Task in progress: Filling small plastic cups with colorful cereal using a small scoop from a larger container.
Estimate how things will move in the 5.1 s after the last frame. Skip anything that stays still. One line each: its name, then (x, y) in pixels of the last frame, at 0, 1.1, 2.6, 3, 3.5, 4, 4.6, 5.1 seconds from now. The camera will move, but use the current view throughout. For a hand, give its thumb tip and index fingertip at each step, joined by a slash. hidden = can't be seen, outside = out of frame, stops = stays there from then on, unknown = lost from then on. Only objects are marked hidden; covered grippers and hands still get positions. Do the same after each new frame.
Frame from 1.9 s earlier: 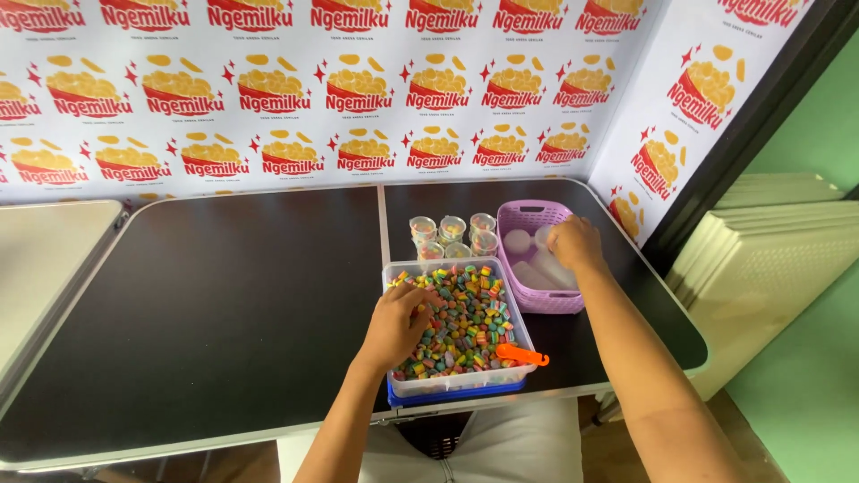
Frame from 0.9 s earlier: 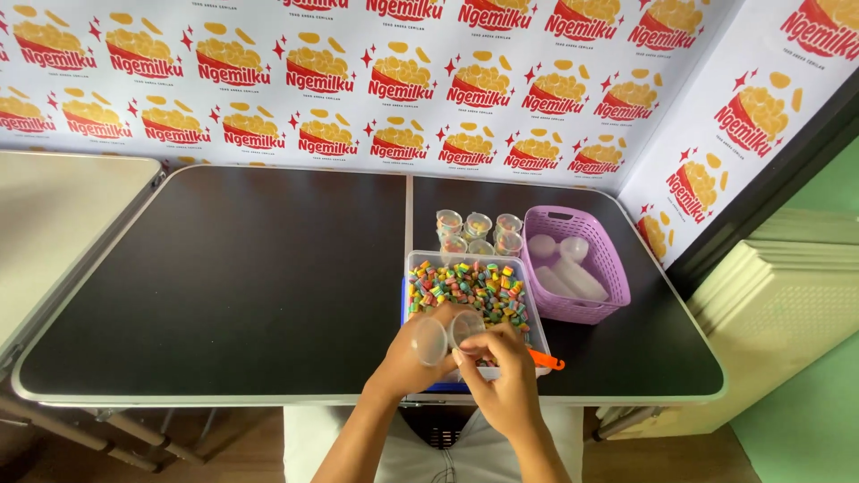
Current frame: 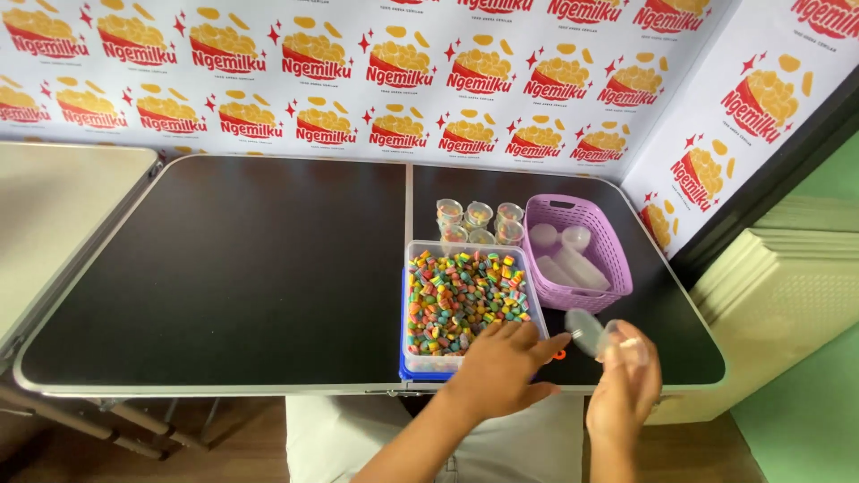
small orange scoop: (556, 353) (419, 292) (421, 297) (423, 291) (430, 288) (438, 298) (428, 303) (425, 309)
clear plastic cup with hinged lid: (620, 350) (510, 309) (493, 320) (492, 320) (492, 322) (492, 322) (494, 322) (500, 313)
left hand: (555, 391)/(566, 336) (401, 299)/(420, 289) (416, 298)/(419, 292) (416, 293)/(415, 275) (418, 286)/(412, 292) (426, 294)/(415, 302) (416, 298)/(405, 308) (411, 306)/(402, 313)
right hand: (612, 350)/(622, 327) (496, 328)/(502, 293) (485, 341)/(495, 309) (484, 341)/(495, 309) (484, 343)/(494, 310) (484, 341)/(494, 311) (484, 342)/(494, 309) (493, 328)/(501, 297)

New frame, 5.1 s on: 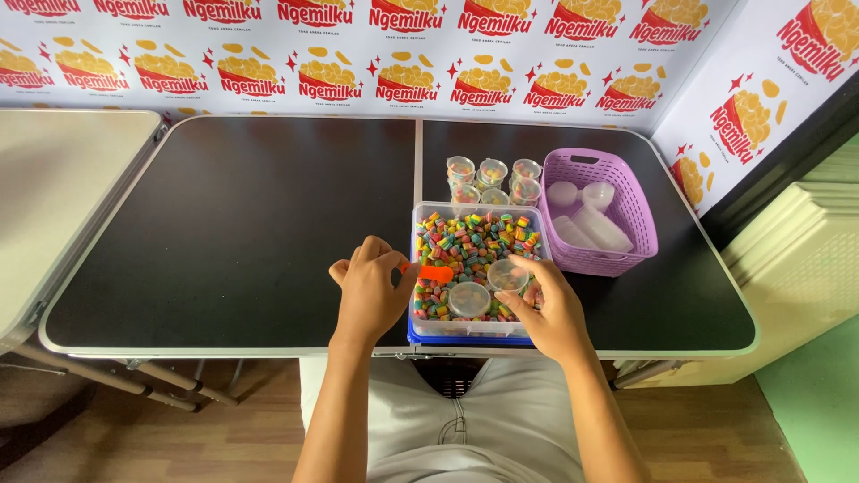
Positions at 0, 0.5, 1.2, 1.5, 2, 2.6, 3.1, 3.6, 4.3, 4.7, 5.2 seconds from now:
small orange scoop: (428, 272) (429, 268) (430, 274) (426, 273) (427, 273) (431, 274) (424, 276) (431, 282) (431, 292) (435, 293) (428, 288)
clear plastic cup with hinged lid: (507, 276) (508, 273) (543, 278) (549, 272) (536, 278) (530, 281) (524, 276) (507, 283) stops
left hand: (413, 270)/(405, 276) (412, 262)/(410, 274) (414, 264)/(411, 280) (408, 262)/(409, 278) (409, 265)/(411, 280) (412, 264)/(414, 278) (403, 263)/(407, 278) (410, 270)/(410, 281) (421, 280)/(415, 289) (416, 281)/(412, 297) (411, 277)/(404, 291)
right hand: (500, 292)/(509, 260) (503, 294)/(508, 253) (509, 285)/(538, 262) (533, 283)/(558, 242) (511, 291)/(538, 264) (504, 298)/(529, 248) (504, 293)/(531, 246) (489, 293)/(513, 253) (489, 297)/(511, 262) stops

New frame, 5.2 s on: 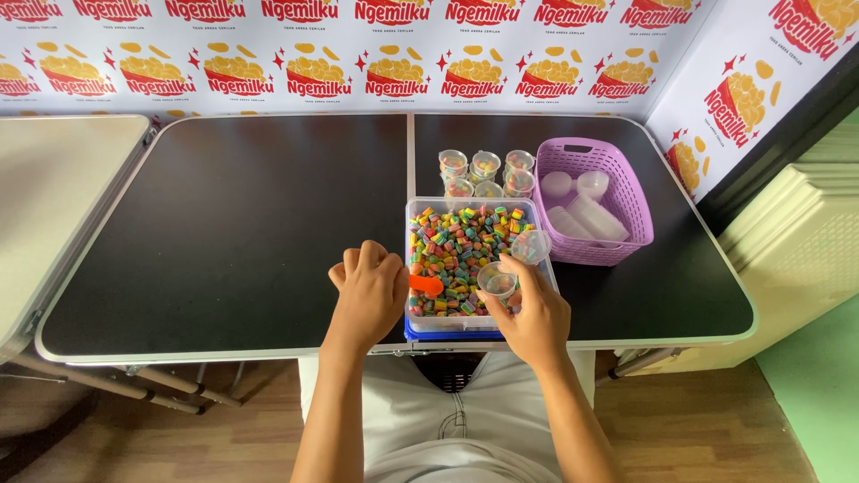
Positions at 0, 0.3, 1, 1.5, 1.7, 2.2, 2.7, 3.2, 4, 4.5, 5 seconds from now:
small orange scoop: (420, 283) (434, 287) (438, 290) (441, 289) (444, 288) (454, 275) (485, 289) (460, 261) (422, 272) (437, 292) (438, 284)
left hand: (402, 273)/(396, 287) (427, 285)/(421, 289) (441, 291)/(435, 291) (429, 284)/(425, 290) (426, 284)/(425, 294) (436, 270)/(431, 287) (464, 288)/(467, 289) (440, 267)/(439, 275) (410, 268)/(407, 283) (422, 286)/(423, 298) (416, 280)/(412, 304)

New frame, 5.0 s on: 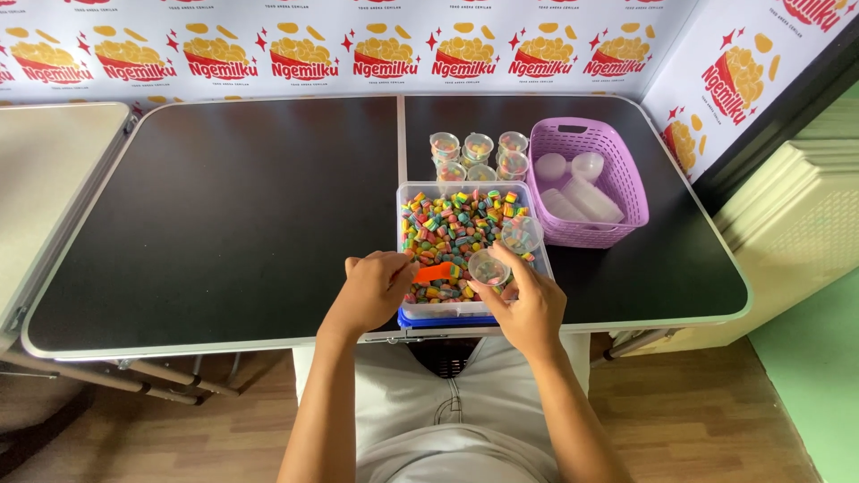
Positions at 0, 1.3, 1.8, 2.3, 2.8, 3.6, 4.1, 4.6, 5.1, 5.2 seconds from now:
small orange scoop: (431, 272) (458, 253) (401, 264) (415, 259) (418, 258) (406, 255) (436, 257) (454, 266) (461, 272) (464, 272)
left hand: (409, 269)/(405, 293) (434, 259)/(431, 264) (387, 263)/(368, 289) (404, 262)/(391, 287) (403, 258)/(386, 282) (384, 250)/(371, 277) (413, 246)/(398, 279) (434, 253)/(426, 277) (444, 266)/(444, 267) (447, 266)/(449, 267)

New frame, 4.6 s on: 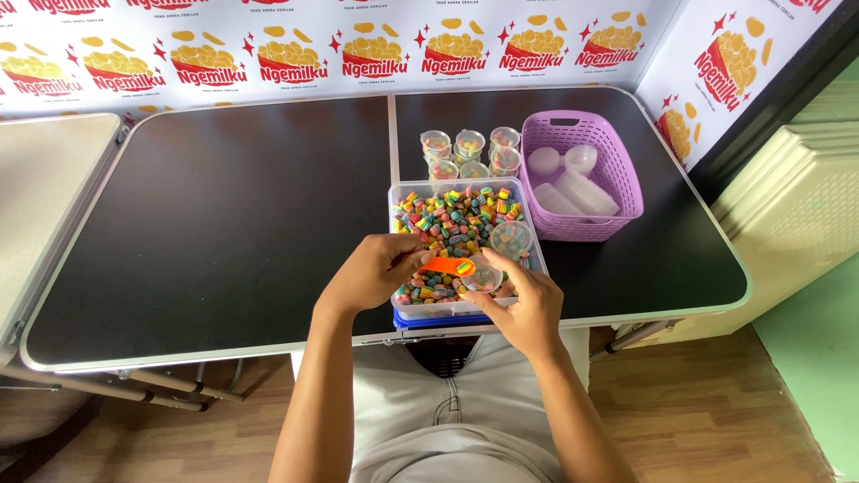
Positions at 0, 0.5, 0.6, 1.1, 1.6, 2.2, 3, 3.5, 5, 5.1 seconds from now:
small orange scoop: (446, 266) (454, 271) (456, 271) (453, 267) (460, 271) (405, 246) (413, 253) (417, 258) (424, 259) (425, 258)
left hand: (425, 253)/(418, 278) (436, 266)/(436, 267) (439, 266)/(441, 266) (436, 273)/(432, 269) (444, 273)/(443, 269) (389, 245)/(393, 247) (398, 249)/(392, 256) (406, 254)/(402, 258) stops

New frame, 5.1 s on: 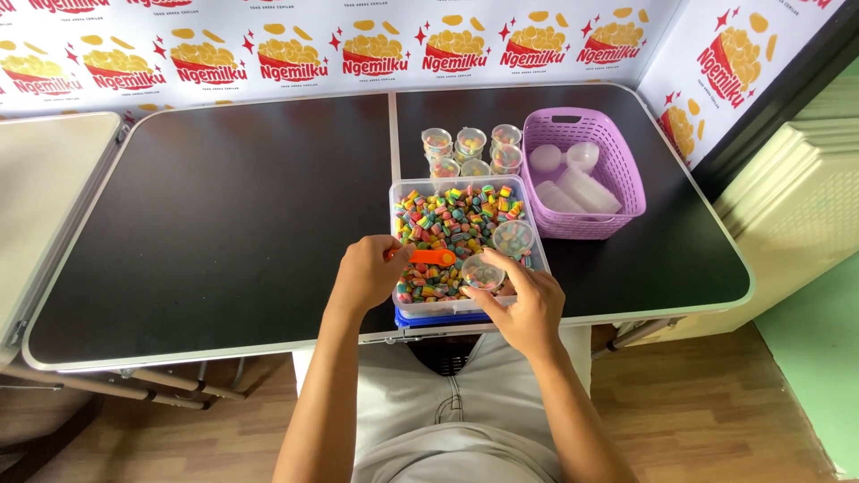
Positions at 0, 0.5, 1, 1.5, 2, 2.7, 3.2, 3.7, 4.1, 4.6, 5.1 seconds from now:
small orange scoop: (427, 256) (450, 255) (471, 263) (473, 261) (421, 251) (442, 260) (425, 254) (449, 253) (474, 265) (483, 273) (480, 265)
left hand: (405, 252)/(404, 262) (431, 248)/(431, 251) (456, 264)/(454, 261) (456, 266)/(453, 262) (413, 253)/(402, 251) (429, 258)/(428, 256) (406, 251)/(404, 261) (428, 248)/(430, 257) (454, 259)/(454, 260) (463, 269)/(467, 269) (461, 260)/(463, 262)

